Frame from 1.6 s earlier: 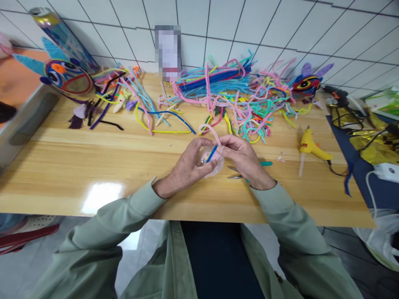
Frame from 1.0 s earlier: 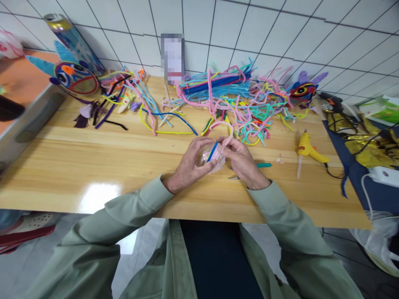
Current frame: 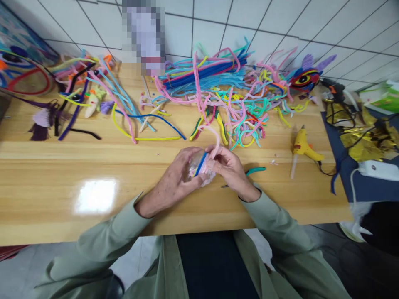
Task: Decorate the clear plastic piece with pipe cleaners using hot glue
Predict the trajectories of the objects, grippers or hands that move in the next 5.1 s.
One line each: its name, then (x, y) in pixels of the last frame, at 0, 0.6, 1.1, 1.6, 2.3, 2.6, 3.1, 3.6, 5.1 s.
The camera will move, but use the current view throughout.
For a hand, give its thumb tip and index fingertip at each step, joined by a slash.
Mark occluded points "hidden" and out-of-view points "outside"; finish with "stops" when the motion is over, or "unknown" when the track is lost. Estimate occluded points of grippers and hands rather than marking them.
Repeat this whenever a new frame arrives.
yellow hot glue gun: (302, 146) (302, 146) (301, 145) (309, 141) (234, 161) (233, 165) stops
left hand: (207, 176)/(206, 154) (201, 168)/(197, 146) unknown
right hand: (206, 162)/(207, 160) (241, 189)/(246, 165) (301, 156)/(302, 143) (303, 150)/(303, 141) (226, 173)/(223, 163) (226, 177)/(220, 165) (226, 175)/(221, 164) (224, 174)/(219, 164) (223, 174)/(216, 164)

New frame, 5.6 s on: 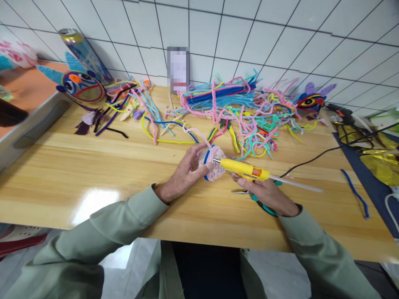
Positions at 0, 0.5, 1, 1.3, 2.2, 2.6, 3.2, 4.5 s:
yellow hot glue gun: (245, 169) (246, 168) (246, 167) (246, 169) (306, 166) (308, 170) stops
left hand: (213, 165)/(211, 146) (212, 164)/(210, 146) (212, 165)/(210, 145) (212, 164)/(210, 145) (213, 169)/(211, 149) (217, 173)/(217, 152) (218, 174)/(219, 151) (214, 175)/(215, 154)
right hand: (236, 180)/(228, 174) (237, 179)/(228, 171) (237, 179)/(229, 172) (237, 180)/(230, 174) (315, 174)/(308, 163) (223, 167)/(221, 155) (215, 162)/(223, 162) (215, 161)/(222, 161)

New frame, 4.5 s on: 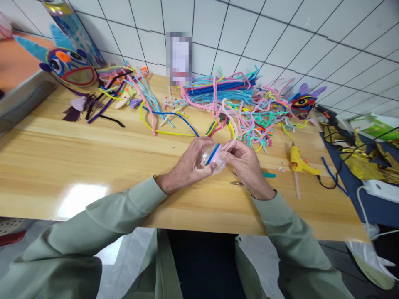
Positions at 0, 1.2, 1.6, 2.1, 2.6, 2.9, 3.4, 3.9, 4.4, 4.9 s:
right hand: (218, 152)/(223, 153) (215, 153)/(220, 154) (215, 153)/(220, 155) (217, 152)/(221, 154) (215, 154)/(221, 157) (215, 154)/(220, 157) (216, 158)/(215, 159) (218, 159)/(218, 162) (216, 158)/(222, 157) (215, 156)/(220, 156)

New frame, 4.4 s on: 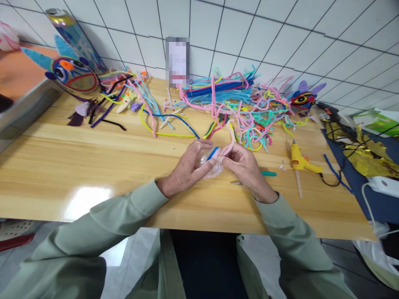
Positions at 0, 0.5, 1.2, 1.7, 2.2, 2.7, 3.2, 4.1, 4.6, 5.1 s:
yellow hot glue gun: (299, 161) (299, 161) (299, 161) (299, 161) (299, 161) (299, 161) (292, 157) (261, 157) (249, 162) (250, 162)
left hand: (213, 162)/(215, 149) (213, 161)/(214, 150) (215, 159)/(212, 149) (213, 159)/(217, 152) (215, 161)/(215, 149) (211, 157)/(207, 148) (212, 158)/(205, 145) (214, 158)/(212, 141) stops
right hand: (215, 158)/(221, 157) (214, 156)/(220, 155) (215, 155)/(221, 155) (215, 155)/(221, 155) (214, 156)/(220, 156) (277, 156)/(274, 151) (300, 167)/(297, 156) (247, 166)/(247, 160) (239, 170)/(237, 162) (239, 171)/(234, 161)

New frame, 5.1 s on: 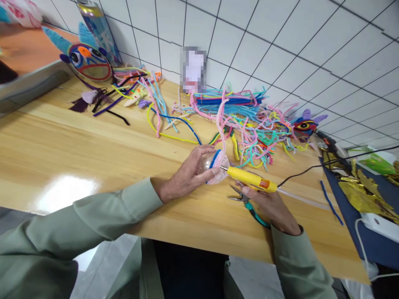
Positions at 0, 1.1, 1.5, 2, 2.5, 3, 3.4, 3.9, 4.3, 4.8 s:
right hand: (239, 187)/(235, 175) (237, 184)/(233, 178) (236, 184)/(232, 181) (236, 183)/(232, 181) (236, 184)/(232, 181) (235, 183)/(230, 180) (233, 185)/(228, 181) (233, 185)/(230, 184) stops

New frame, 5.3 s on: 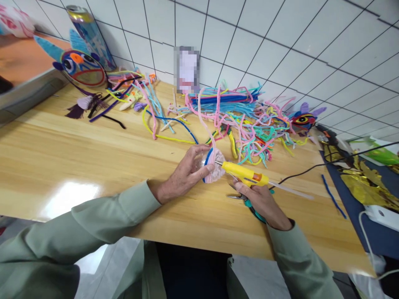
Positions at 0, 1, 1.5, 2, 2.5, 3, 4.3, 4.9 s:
yellow hot glue gun: (245, 174) (246, 173) (251, 174) (311, 185) (300, 188) stops
left hand: (212, 166)/(211, 150) (212, 166)/(211, 150) (211, 166)/(211, 150) (212, 174)/(214, 157) (216, 180)/(221, 160) (217, 180)/(224, 161) (216, 181)/(222, 164) (215, 180)/(222, 165)
right hand: (232, 182)/(230, 183) (231, 182)/(230, 184) (239, 181)/(236, 180) (309, 191)/(304, 181) (241, 177)/(238, 165) (220, 168)/(222, 169) (220, 164)/(226, 166) (220, 164)/(225, 167)

